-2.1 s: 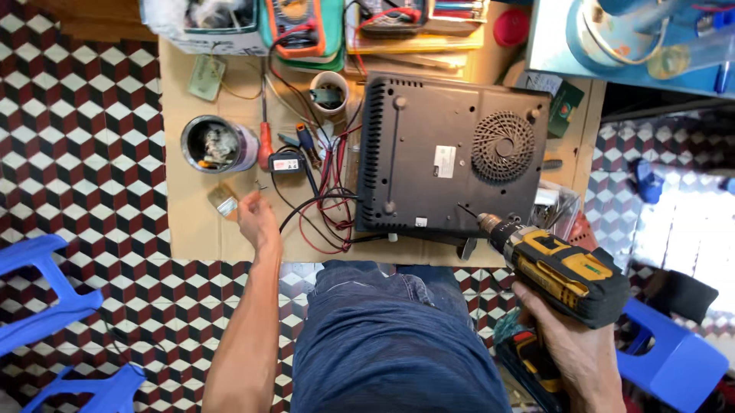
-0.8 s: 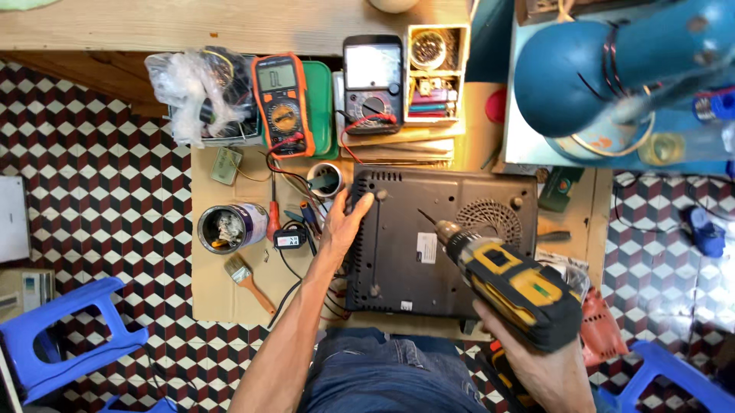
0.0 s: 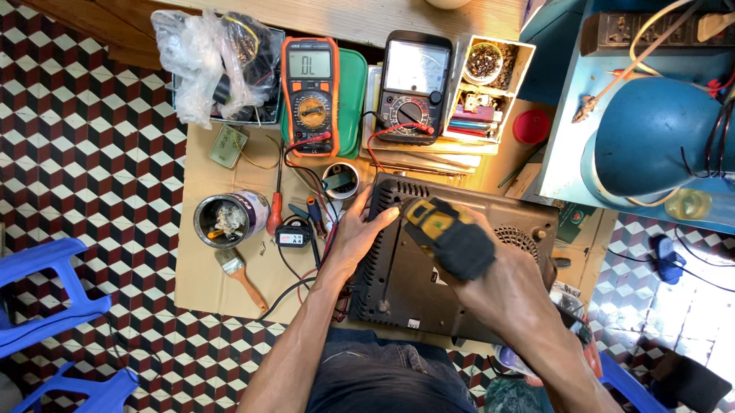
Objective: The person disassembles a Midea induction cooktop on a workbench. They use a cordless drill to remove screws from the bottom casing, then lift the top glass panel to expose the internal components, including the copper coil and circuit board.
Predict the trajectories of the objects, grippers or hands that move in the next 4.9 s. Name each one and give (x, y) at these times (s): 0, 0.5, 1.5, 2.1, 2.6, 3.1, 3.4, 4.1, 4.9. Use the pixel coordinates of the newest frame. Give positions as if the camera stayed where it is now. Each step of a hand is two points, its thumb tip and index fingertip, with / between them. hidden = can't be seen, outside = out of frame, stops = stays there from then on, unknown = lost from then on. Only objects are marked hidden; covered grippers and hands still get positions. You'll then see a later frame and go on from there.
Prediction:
yellow and black cordless drill: (448, 235) (449, 212) (438, 221) (439, 221) (447, 234) (453, 289) (477, 337) (524, 371) outside
left hand: (395, 212)/(384, 185) (398, 215)/(385, 185) (397, 215)/(374, 185) (397, 213)/(370, 185) (397, 214)/(371, 184) (380, 231)/(376, 210) (306, 258)/(306, 254) (359, 298)/(374, 289) (541, 351)/(561, 342)
right hand: (450, 263)/(455, 215) (436, 249)/(452, 226) (419, 258)/(439, 237) (417, 259)/(434, 230) (422, 270)/(435, 235) (420, 324)/(437, 306) (434, 363)/(442, 336) (478, 386)/(475, 365) outside/(556, 390)

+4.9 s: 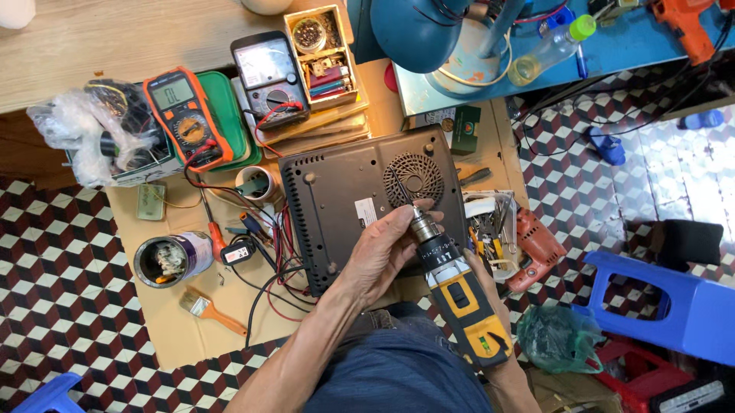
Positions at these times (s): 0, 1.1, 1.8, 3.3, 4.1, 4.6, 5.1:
yellow and black cordless drill: (462, 301) (469, 310) (464, 308) (472, 305) (444, 214) (382, 151) (349, 139)
left hand: (403, 210)/(430, 202) (430, 220)/(451, 218) (425, 218)/(448, 216) (427, 219)/(447, 217) (383, 166)/(399, 156) (326, 110)/(340, 113) (278, 73)/(306, 85)
right hand: (441, 299)/(467, 255) (430, 308)/(471, 265) (430, 309)/(458, 270) (433, 307)/(469, 265) (415, 241)/(420, 228) (360, 169)/(357, 159) (317, 174)/(316, 163)

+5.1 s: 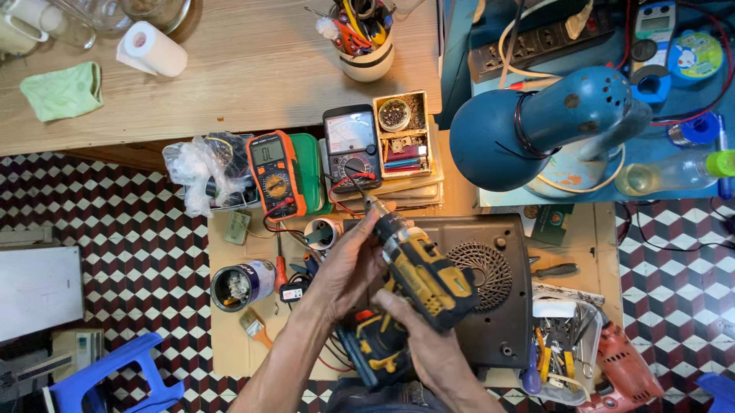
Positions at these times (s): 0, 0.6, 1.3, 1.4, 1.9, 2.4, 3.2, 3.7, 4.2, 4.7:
yellow and black cordless drill: (425, 275) (500, 351) outside outside outside outside outside outside outside outside
left hand: (367, 210)/(392, 215) (452, 265)/(493, 270) (549, 397)/outside outside outside outside outside outside outside outside
right hand: (388, 304)/(390, 285) (501, 371)/(519, 297) outside outside outside outside outside outside outside outside

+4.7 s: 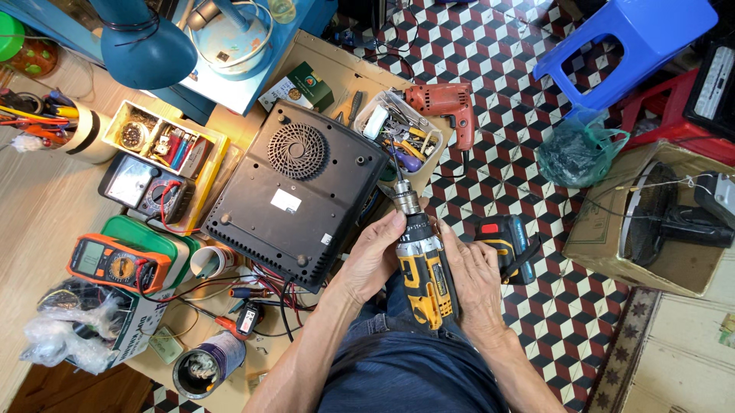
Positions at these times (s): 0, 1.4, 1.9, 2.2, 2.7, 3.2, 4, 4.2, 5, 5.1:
yellow and black cordless drill: (427, 270) (444, 262) (443, 263) (444, 263) (450, 261) (451, 260) (454, 274) (451, 273) (460, 275) (459, 276)
left hand: (399, 215)/(425, 205) (410, 216)/(429, 201) (410, 217)/(428, 203) (412, 224)/(427, 209) (417, 235)/(429, 211) (408, 228)/(426, 209) (406, 261)/(412, 236) (413, 252)/(415, 232) (412, 254)/(411, 236) (407, 259)/(408, 238)
right hand: (438, 270)/(449, 224) (423, 270)/(448, 217) (422, 273)/(445, 219) (422, 274)/(443, 223) (425, 270)/(449, 219) (427, 268)/(448, 217) (445, 281)/(444, 220) (438, 274)/(441, 222) (432, 285)/(435, 262) (433, 288)/(435, 265)

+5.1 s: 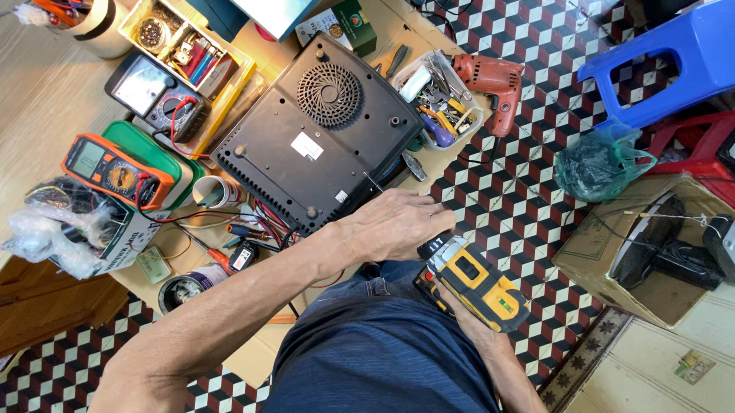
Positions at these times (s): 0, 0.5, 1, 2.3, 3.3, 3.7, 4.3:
yellow and black cordless drill: (475, 278) (458, 284) (454, 286) (421, 116) (341, 121) (395, 70) (416, 32)
black induction cooktop: (316, 135) (316, 135) (316, 135) (316, 135) (316, 135) (300, 162) (322, 143)
left hand: (431, 246)/(440, 225) (419, 261)/(431, 241) (411, 256)/(421, 238) (379, 170)/(346, 131) (243, 177)/(232, 189) (232, 180)/(240, 194) (245, 194)/(262, 195)
right hand: (440, 282)/(449, 261) (437, 297)/(442, 286) (432, 299)/(435, 285) (410, 155)/(407, 143) (341, 159)/(341, 147) (381, 111)/(384, 110) (399, 65)/(398, 61)

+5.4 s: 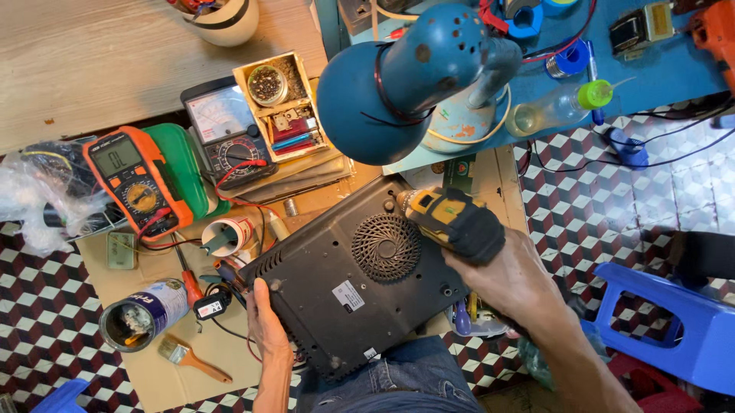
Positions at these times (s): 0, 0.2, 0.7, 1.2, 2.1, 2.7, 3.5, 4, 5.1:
yellow and black cordless drill: (456, 221) (433, 203) (421, 193) (419, 193) (417, 191) (472, 257) (534, 382) (529, 365) (584, 391)
black induction cooktop: (356, 279) (354, 277) (354, 278) (352, 275) (351, 275) (346, 279) (348, 277) (356, 277) (333, 294)
left hand: (256, 284)/(268, 275) (258, 281)/(262, 278) (261, 278)/(265, 273) (259, 278)/(267, 274) (260, 276)/(264, 271) (252, 280)/(260, 272) (299, 336)/(285, 321) (304, 333)/(285, 319) (309, 325)/(289, 307)
right hand: (448, 256)/(455, 240) (422, 231)/(441, 217) (412, 228)/(429, 196) (409, 231)/(417, 201) (401, 225)/(418, 218) (444, 293)/(451, 253) (515, 412)/(523, 384) (516, 399)/(536, 356) (563, 387)/(561, 369)

